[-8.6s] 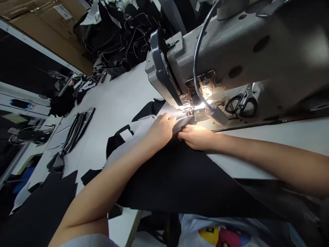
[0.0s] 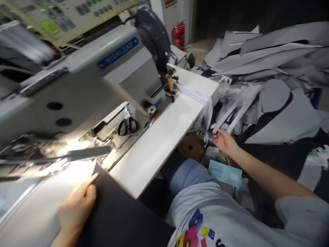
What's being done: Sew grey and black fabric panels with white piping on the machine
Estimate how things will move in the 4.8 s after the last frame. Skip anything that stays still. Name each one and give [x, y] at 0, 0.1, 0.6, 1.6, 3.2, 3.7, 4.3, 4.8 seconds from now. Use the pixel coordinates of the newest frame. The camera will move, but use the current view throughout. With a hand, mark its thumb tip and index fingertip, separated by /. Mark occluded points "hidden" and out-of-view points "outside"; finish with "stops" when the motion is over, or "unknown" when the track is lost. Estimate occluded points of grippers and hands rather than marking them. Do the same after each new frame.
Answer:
grey and black fabric panel assembly: [77, 202] [65, 226] outside [61, 241] [70, 237] [70, 235] [62, 223] [58, 210]
flat white plastic strip: [226, 118] [211, 129] [148, 183] [142, 213] [138, 215] hidden hidden hidden
left hand: [93, 183]/[103, 171] [108, 183]/[115, 171] [140, 222]/[139, 223] [102, 200]/[106, 192] unknown
right hand: [214, 127]/[214, 132] [199, 150]/[200, 154] [147, 161]/[153, 162] [113, 188]/[103, 180] [116, 209]/[98, 213] [117, 208]/[99, 210] [123, 205]/[107, 204] [111, 208]/[98, 212]

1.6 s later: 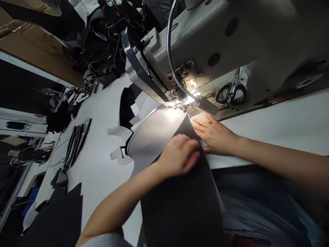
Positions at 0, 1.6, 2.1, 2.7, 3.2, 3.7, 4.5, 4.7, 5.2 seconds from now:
grey and black fabric panel assembly: [164, 154] [165, 154] [166, 154] [163, 142] [164, 133] [160, 130] [163, 132] [158, 129] [156, 126]
right hand: [195, 145]/[190, 132] [192, 161]/[180, 153] [193, 162]/[182, 153] [195, 162]/[186, 152] [189, 158]/[180, 153] [192, 152]/[183, 151] [193, 150]/[189, 151] [193, 150]/[189, 151] [194, 149]/[185, 148]

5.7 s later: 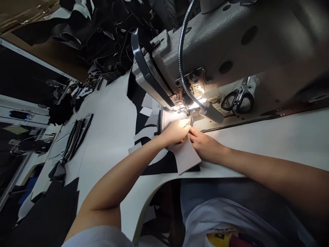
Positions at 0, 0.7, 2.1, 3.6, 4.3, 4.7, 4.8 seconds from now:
grey and black fabric panel assembly: [157, 123] [160, 126] [150, 111] [143, 93] [143, 92] stops
left hand: [185, 127]/[190, 128] [185, 148]/[192, 137] [185, 132]/[193, 123] [184, 117]/[187, 120] [182, 118]/[186, 117] [181, 117]/[185, 113] [179, 117]/[183, 114]
right hand: [190, 142]/[183, 139] [192, 157]/[185, 154] [195, 142]/[187, 140] [198, 135]/[191, 132] stops

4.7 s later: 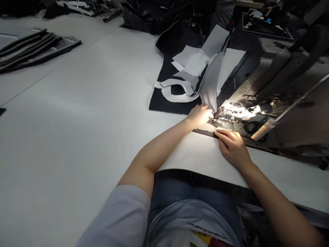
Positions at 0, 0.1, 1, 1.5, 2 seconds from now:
grey and black fabric panel assembly: [193, 69] [192, 69] [132, 119] [143, 143] [148, 139]
left hand: [206, 116]/[210, 115] [205, 115]/[209, 115] [178, 137]/[176, 132] [211, 149]/[203, 151] [204, 128]/[199, 128]
right hand: [220, 141]/[213, 134] [221, 141]/[213, 135] [221, 143]/[214, 137] [205, 140]/[199, 136] [212, 142]/[201, 137]

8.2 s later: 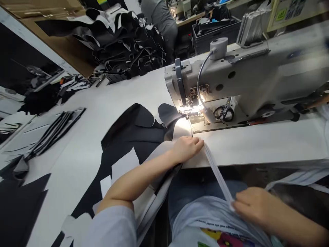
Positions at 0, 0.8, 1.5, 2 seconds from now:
grey and black fabric panel assembly: [136, 158] [140, 148] [143, 145] [141, 147]
long white piping tape: [221, 180] [215, 164] [204, 161] hidden
left hand: [197, 143]/[197, 145] [184, 145]/[189, 132] [182, 140]/[188, 129] [186, 144]/[189, 131]
right hand: [238, 203]/[237, 210] [197, 130]/[192, 126] [189, 134]/[190, 121] unknown

